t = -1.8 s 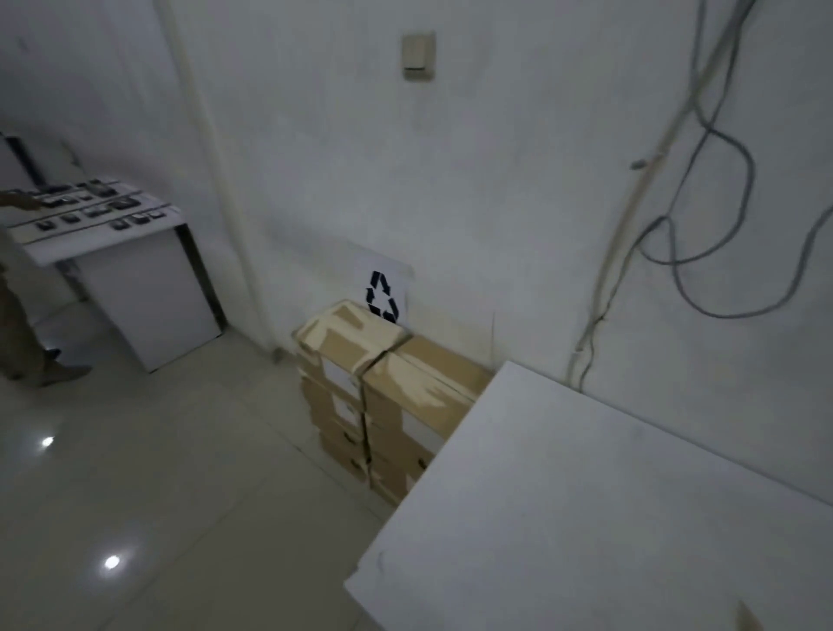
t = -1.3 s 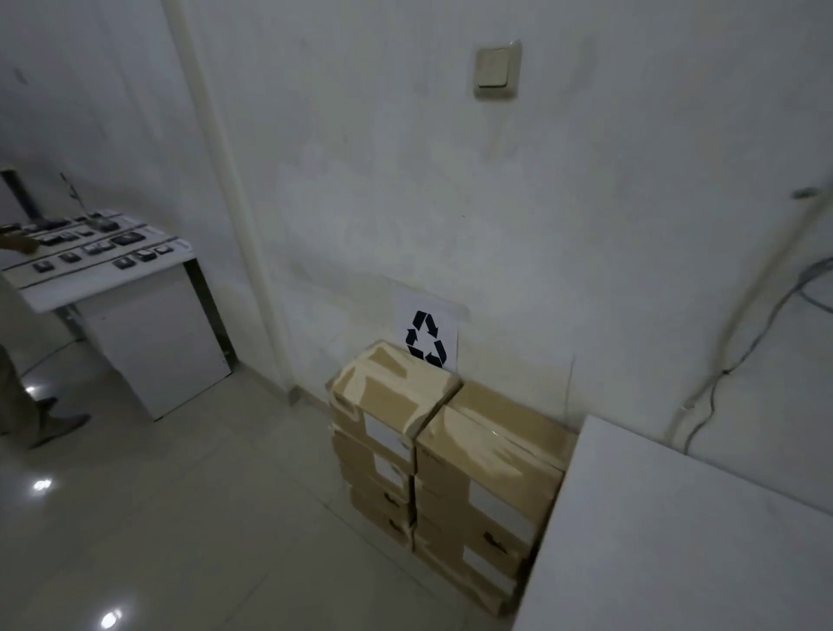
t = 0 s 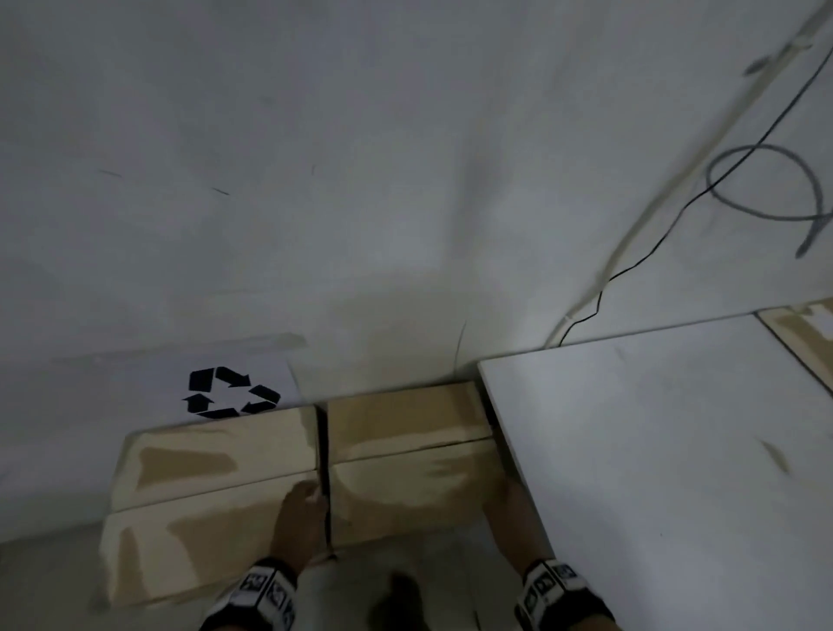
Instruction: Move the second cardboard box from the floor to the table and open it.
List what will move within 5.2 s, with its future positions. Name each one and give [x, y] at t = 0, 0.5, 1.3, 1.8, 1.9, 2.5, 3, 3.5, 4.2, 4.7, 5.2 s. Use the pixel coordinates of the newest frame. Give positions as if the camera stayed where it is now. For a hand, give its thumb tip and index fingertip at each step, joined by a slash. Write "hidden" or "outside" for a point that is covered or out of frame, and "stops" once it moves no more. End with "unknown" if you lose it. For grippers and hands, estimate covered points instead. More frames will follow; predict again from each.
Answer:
taped brown PICO cardboard box: [410, 466] [413, 462] [443, 598] outside [487, 625] [724, 489] [803, 433] [724, 473] [737, 482] [774, 492] [774, 492]
green utility knife: hidden hidden hidden outside outside outside outside outside outside outside [729, 415]
left hand: [330, 488]/[331, 499] [353, 475]/[330, 477] [354, 573]/[336, 591] outside outside/[331, 601] [671, 498]/[605, 479] [764, 464]/[747, 465] [661, 503]/[644, 493] [714, 467]/[633, 476] [731, 451]/[695, 418] [743, 451]/[701, 422]
right hand: [482, 497]/[487, 493] [475, 447]/[476, 441] [515, 587]/[532, 574] outside [645, 620]/[628, 615] outside outside outside outside outside [722, 413]/[713, 413]

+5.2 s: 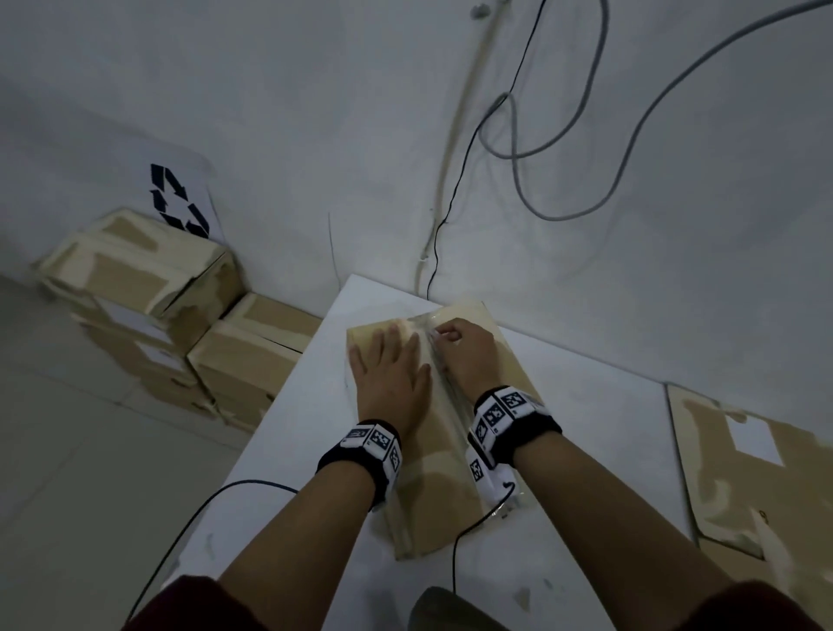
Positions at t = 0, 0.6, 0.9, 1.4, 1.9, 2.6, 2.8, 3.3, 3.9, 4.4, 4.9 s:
green utility knife: [440, 337] hidden hidden hidden hidden hidden [524, 520] [536, 533] [526, 543] [523, 545] [536, 543]
left hand: [425, 362]/[414, 331] [427, 363]/[420, 336] [427, 361]/[423, 335] [426, 364]/[419, 336] [428, 367]/[421, 337] [454, 433]/[460, 409] [453, 433]/[457, 407] [511, 512]/[492, 483] [500, 498]/[488, 482] [499, 499]/[486, 485] [505, 528]/[494, 497]
right hand: [436, 333]/[435, 336] [433, 334]/[433, 340] [431, 335]/[431, 345] [446, 353]/[442, 364] [467, 402]/[466, 410] [509, 486]/[501, 487] [519, 517]/[510, 523] [517, 520]/[516, 524] [515, 529]/[515, 535] [514, 526]/[512, 536] [523, 523]/[526, 535]

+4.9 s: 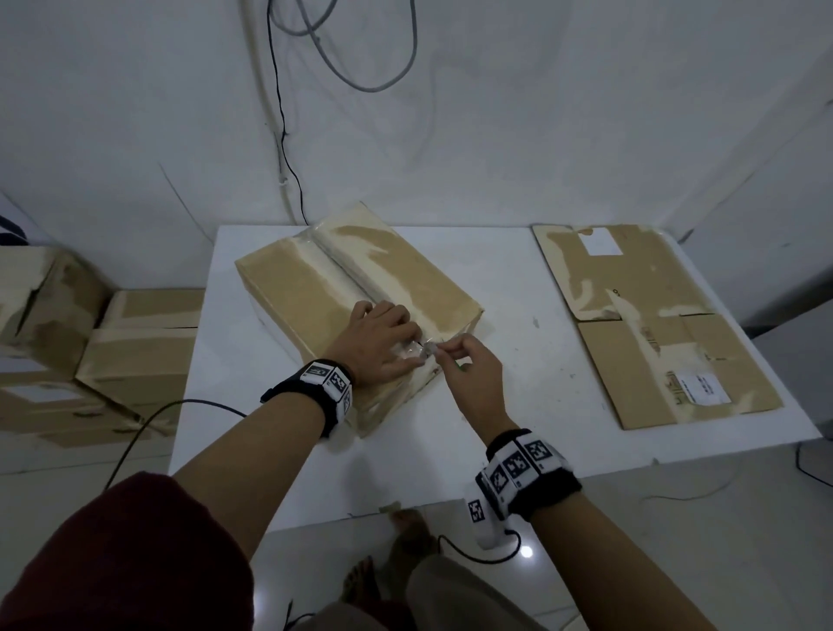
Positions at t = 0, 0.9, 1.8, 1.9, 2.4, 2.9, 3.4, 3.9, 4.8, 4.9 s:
green utility knife: [449, 355] [439, 369] [445, 362] [447, 362] [442, 364] [435, 377] [464, 382] [447, 393] [489, 367] [499, 349]
left hand: [424, 357]/[411, 344] [407, 345]/[404, 347] [421, 357]/[415, 343] [418, 355]/[415, 341] [421, 357]/[417, 345] [420, 361]/[418, 349] [412, 366]/[412, 350] [413, 364]/[408, 346] [432, 339]/[398, 332] [430, 342]/[389, 328]
right hand: [436, 347]/[440, 354] [429, 363]/[434, 372] [436, 358]/[436, 359] [437, 356]/[438, 359] [431, 355]/[434, 363] [422, 372]/[422, 376] [468, 385]/[467, 383] [432, 384]/[432, 383] [476, 364]/[487, 354] [490, 343]/[491, 337]

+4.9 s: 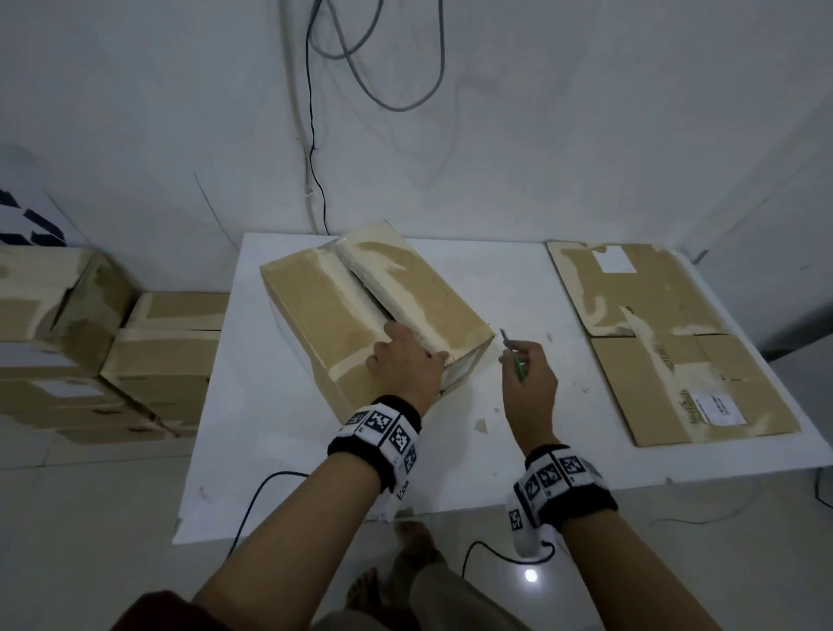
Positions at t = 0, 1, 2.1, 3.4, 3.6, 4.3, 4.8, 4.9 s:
taped brown PICO cardboard box: [375, 323] [376, 366] [367, 377] stops
green utility knife: [515, 359] [494, 339] [469, 346] [496, 361] [518, 366] [482, 362] [503, 373] [502, 374]
left hand: [448, 350]/[408, 335] [344, 377]/[342, 349] [438, 419]/[416, 365] [451, 416]/[425, 368] [463, 407]/[428, 367] [472, 414]/[448, 375] stops
right hand: [506, 353]/[508, 347] [494, 338]/[492, 346] [457, 354]/[448, 358] [483, 362]/[472, 365] [499, 361]/[493, 360] [473, 367]/[459, 373] [490, 371]/[476, 373] [489, 375]/[477, 375]

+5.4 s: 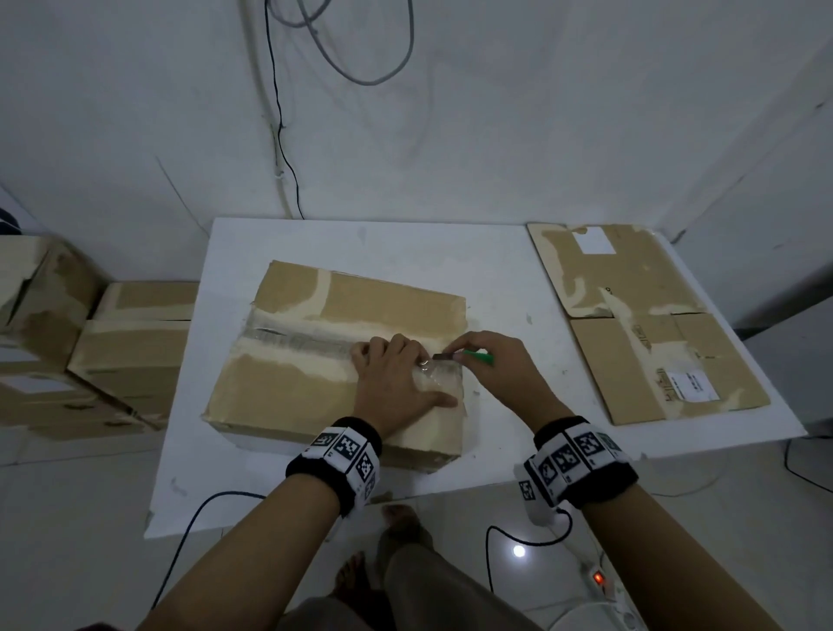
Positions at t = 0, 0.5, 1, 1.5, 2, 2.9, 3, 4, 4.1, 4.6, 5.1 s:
taped brown PICO cardboard box: [342, 363] [342, 363] [342, 363] [342, 363] [342, 363] [342, 363] [342, 363] [350, 344] [346, 350] [353, 340] [350, 340]
green utility knife: [472, 355] [466, 354] [468, 356] [486, 370] [484, 369] [497, 389] [484, 397] [499, 361] [494, 357] [494, 325] [471, 306]
left hand: [460, 400]/[425, 366] [460, 402]/[424, 364] [460, 403]/[422, 366] [460, 399]/[423, 367] [461, 401]/[424, 368] [467, 405]/[442, 375] [466, 402]/[442, 374] [473, 426]/[455, 404] [480, 435]/[441, 428] [447, 360]/[424, 363] [428, 293]/[411, 298]
right hand: [459, 355]/[448, 355] [455, 355]/[443, 356] [460, 360]/[446, 363] [473, 367]/[461, 362] [470, 366]/[458, 360] [476, 390]/[474, 389] [471, 401]/[468, 398] [499, 334]/[486, 360] [495, 345]/[484, 361] [501, 322]/[493, 322] [483, 301]/[471, 296]

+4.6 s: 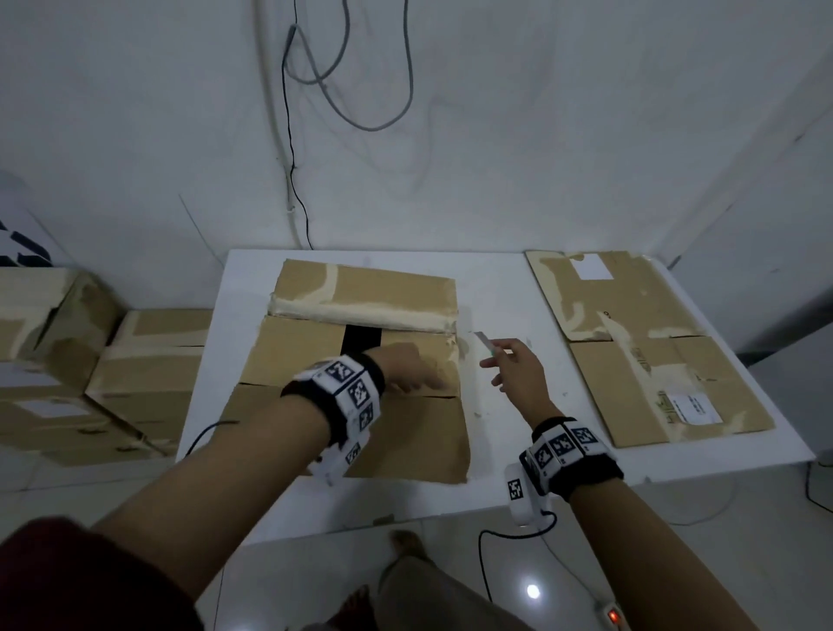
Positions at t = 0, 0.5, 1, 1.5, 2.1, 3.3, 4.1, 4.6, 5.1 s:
taped brown PICO cardboard box: [357, 362] [354, 362] [352, 364] [355, 359] [365, 348] [360, 350] [354, 350] [328, 324] [347, 320]
green utility knife: [492, 347] [470, 329] [468, 326] [466, 338] [494, 407] [494, 407] hidden hidden hidden
left hand: [445, 380]/[424, 384] [428, 317]/[412, 323] [422, 320]/[412, 318] [429, 312]/[415, 307] [366, 267]/[346, 242] [223, 274]/[205, 263] [239, 353]/[233, 353] [226, 362]/[225, 344] [233, 337]/[249, 340]
right hand: [498, 344]/[490, 344] [481, 325]/[469, 320] [480, 319]/[466, 314] [469, 335]/[458, 333] [503, 384]/[515, 385] [492, 290]/[497, 283] [408, 419]/[428, 406] [380, 295]/[397, 314] [414, 294]/[425, 312]

